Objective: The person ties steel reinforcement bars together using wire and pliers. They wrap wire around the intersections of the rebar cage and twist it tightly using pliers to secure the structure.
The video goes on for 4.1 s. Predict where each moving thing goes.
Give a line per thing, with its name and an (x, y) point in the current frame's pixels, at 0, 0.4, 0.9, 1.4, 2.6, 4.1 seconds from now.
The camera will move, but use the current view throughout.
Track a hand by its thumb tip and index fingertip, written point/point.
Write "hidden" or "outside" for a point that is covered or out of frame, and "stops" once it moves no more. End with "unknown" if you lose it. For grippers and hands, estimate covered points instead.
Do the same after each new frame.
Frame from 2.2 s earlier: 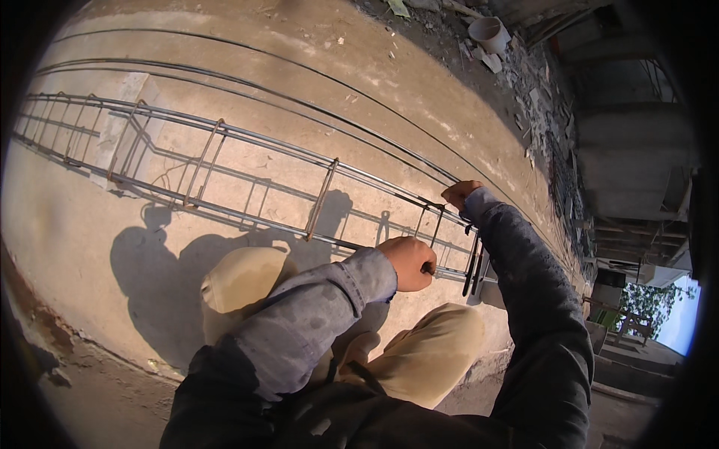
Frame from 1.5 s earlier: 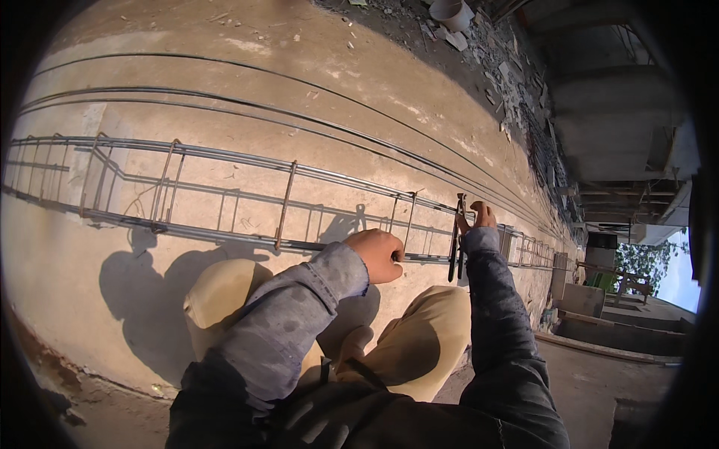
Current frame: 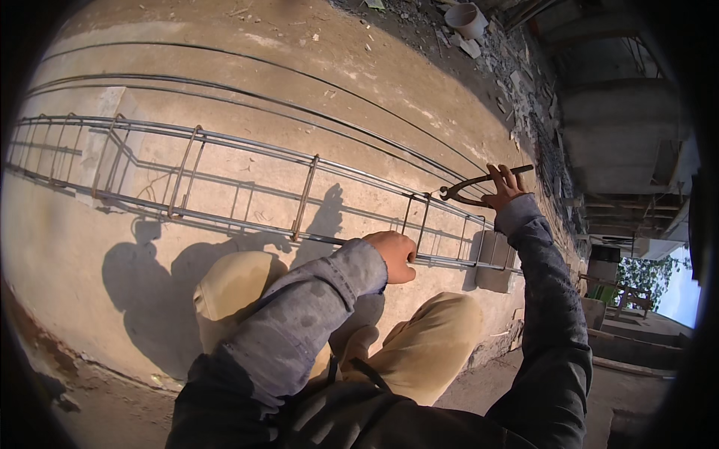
steel pincer pliers: (481, 189) (467, 175) (463, 179) (468, 182) (453, 190) (456, 196)
left hand: (407, 272)/(407, 258) (412, 275)/(408, 262) (407, 276)/(405, 263) (446, 238)/(439, 244) (455, 173)/(465, 182) (465, 176)/(470, 184)
right hand: (495, 207)/(488, 200) (491, 189)/(491, 186) (487, 191)/(487, 186) (479, 175)/(472, 169) (515, 209)/(494, 182) (499, 212)/(498, 186)

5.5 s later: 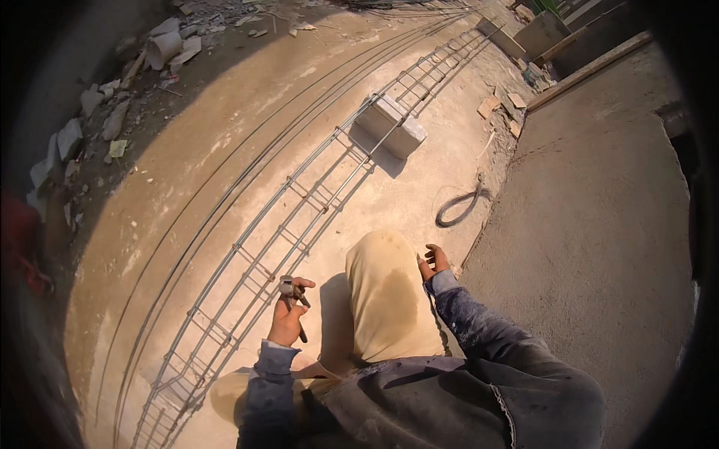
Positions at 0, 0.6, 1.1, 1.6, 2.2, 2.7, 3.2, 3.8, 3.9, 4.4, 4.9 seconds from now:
steel pincer pliers: (293, 304) (330, 355) (412, 240) (430, 186) (459, 172) (529, 64) (540, 37) (562, 55) (568, 67) (607, 261) (590, 353)
looped bundle of tie wire: (460, 208) (460, 208) (460, 208) (460, 204) (516, 160) (527, 54) (527, 50) (556, 47) (563, 58) (650, 236) (627, 320)
left hand: (304, 311)/(307, 287) (329, 365)/(330, 353) (416, 249)/(408, 241) (430, 194)/(421, 178) (468, 177)/(460, 171) (551, 67)/(526, 63) (558, 45)/(540, 38) (573, 50)/(548, 44) (579, 62)/(555, 57) (618, 215)/(592, 246) (604, 313)/(562, 364)
right hand: (419, 269)/(424, 252) (452, 363)/(456, 340) (486, 264)/(496, 247) (429, 237)/(437, 230) (532, 175)/(522, 177) (556, 78)/(543, 80) (560, 49)/(560, 55) (572, 58)/(570, 59) (578, 68)/(576, 70) (620, 207)/(612, 211) (621, 273)/(615, 272)

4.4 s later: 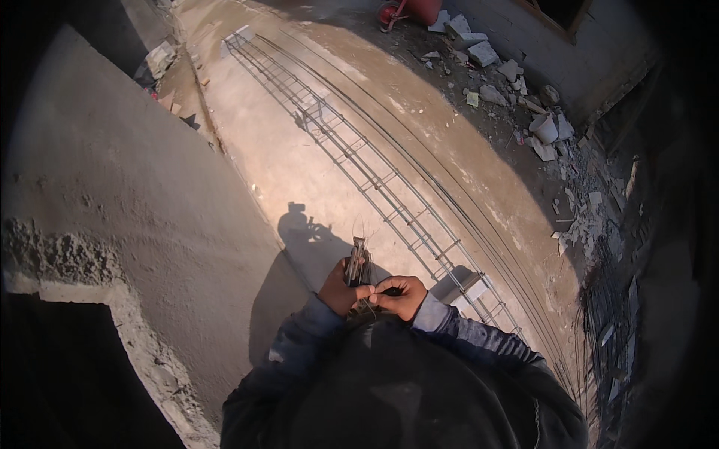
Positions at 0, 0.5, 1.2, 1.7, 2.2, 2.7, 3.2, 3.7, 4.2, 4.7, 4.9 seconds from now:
steel pincer pliers: (353, 269) (299, 224) (323, 162) (282, 178) (255, 178) (355, 173) (412, 268) (442, 273) (448, 283) (464, 291) (464, 291)
looped bundle of tie wire: (361, 269) (354, 268) (333, 208) (284, 205) (287, 209) (313, 220) (339, 231) stops
thin strand of tie wire: hidden hidden hidden (498, 142) (436, 198) (436, 245) (492, 302) (489, 308) (494, 308) (505, 297) (466, 264)
left hand: (372, 290)/(364, 263) (331, 254)/(322, 228) (330, 181)/(321, 169) (287, 188)/(284, 180) (262, 189)/(264, 183) (364, 193)/(363, 195) (409, 273)/(402, 276) (393, 252)/(388, 254) (413, 280)/(406, 277) (428, 284)/(436, 268) (468, 249)/(477, 252)
right hand: (375, 302)/(374, 296) (351, 251)/(350, 258) (375, 180)/(369, 178) (514, 171)/(502, 164) (395, 242)/(406, 229) (399, 301)/(408, 283) (466, 354)/(473, 339) (474, 358)/(479, 345) (481, 357)/(485, 343) (490, 347)/(491, 334) (474, 344)/(473, 328)

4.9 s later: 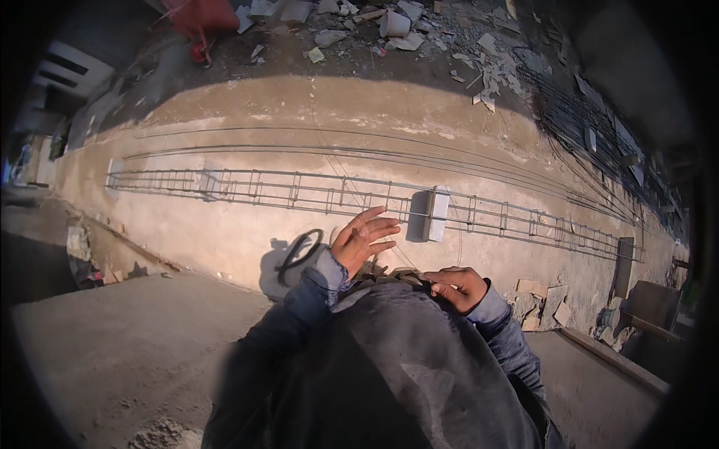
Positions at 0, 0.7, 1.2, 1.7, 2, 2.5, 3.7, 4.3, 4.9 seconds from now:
thin strand of tie wire: (376, 230) (315, 273) (239, 228) (232, 212) (215, 269) (232, 280) (515, 244) (483, 244) (327, 217)
left hand: (362, 222)/(379, 210) (179, 220)/(181, 217) (123, 228)/(124, 225) (120, 200)/(121, 201) (124, 192)/(125, 189) (147, 195)/(149, 188) (500, 232)/(495, 240) (483, 253)/(477, 254) (243, 152)/(267, 169)
right hand: (438, 288)/(427, 275) (452, 299)/(448, 303) (379, 231)/(374, 231) (356, 231)/(358, 234) (328, 288)/(318, 293) (358, 303)/(341, 310) (528, 261)/(543, 233) (493, 250)/(495, 236) (378, 242)/(370, 242)

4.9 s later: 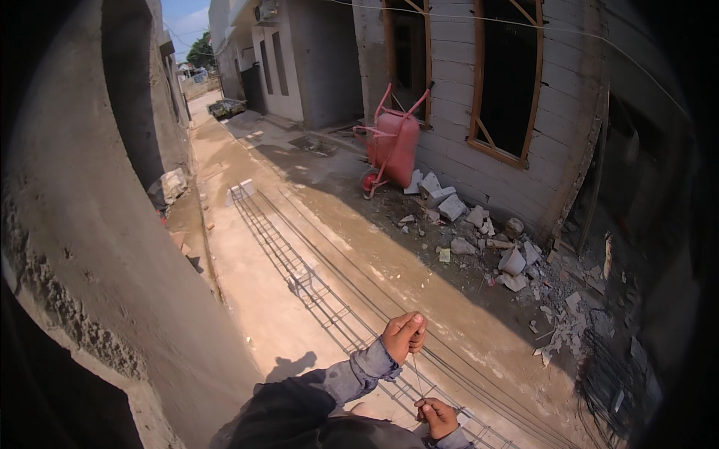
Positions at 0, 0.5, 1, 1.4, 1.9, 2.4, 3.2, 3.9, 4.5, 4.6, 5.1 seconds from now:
thin strand of tie wire: (417, 374) (314, 330) (314, 332) (289, 394) (382, 407) (417, 433) (386, 427) (347, 338) (384, 308) (382, 308) (342, 338)
left hand: (413, 313)/(415, 330) (236, 243)/(242, 246) (216, 224)/(218, 226) (224, 227)/(226, 232) (277, 274)/(282, 277) (261, 354)/(265, 353) (208, 340)/(212, 345) (232, 225)/(236, 229) (289, 198)/(288, 201) (287, 199)/(286, 202) (258, 233)/(259, 236)
right hand: (425, 406)/(419, 404) (421, 409)/(417, 409) (430, 412)/(426, 411) outside outside outside (525, 424)/(514, 432) (445, 392)/(441, 393) (475, 376)/(475, 375) (484, 369)/(479, 370) (459, 406)/(456, 402)

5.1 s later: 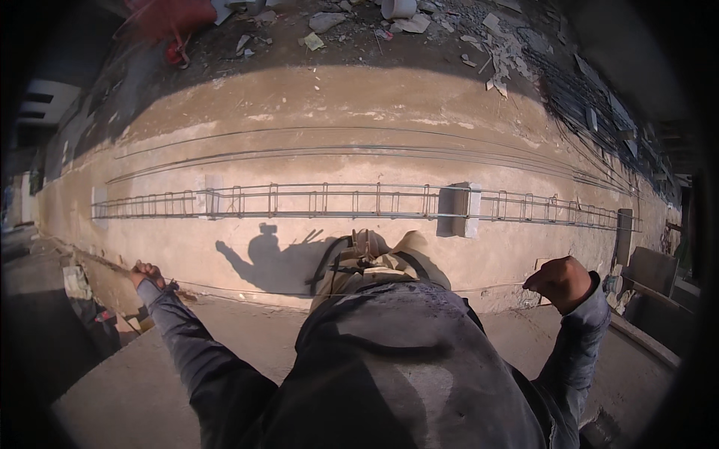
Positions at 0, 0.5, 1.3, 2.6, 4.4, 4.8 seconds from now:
thin strand of tie wire: (331, 296) (380, 358) (452, 304) (477, 366) (311, 305) (287, 283)
left hand: (134, 261)/(137, 263) (175, 288)/(179, 286) (244, 313)/(248, 310) (169, 330)/(174, 324) (110, 323)/(110, 313) (153, 271)/(153, 260)
right hand: (538, 286)/(532, 282) (597, 310)/(584, 314) (609, 246)/(606, 245) (633, 286)/(626, 290) (513, 229)/(507, 228) (440, 256)/(435, 253)

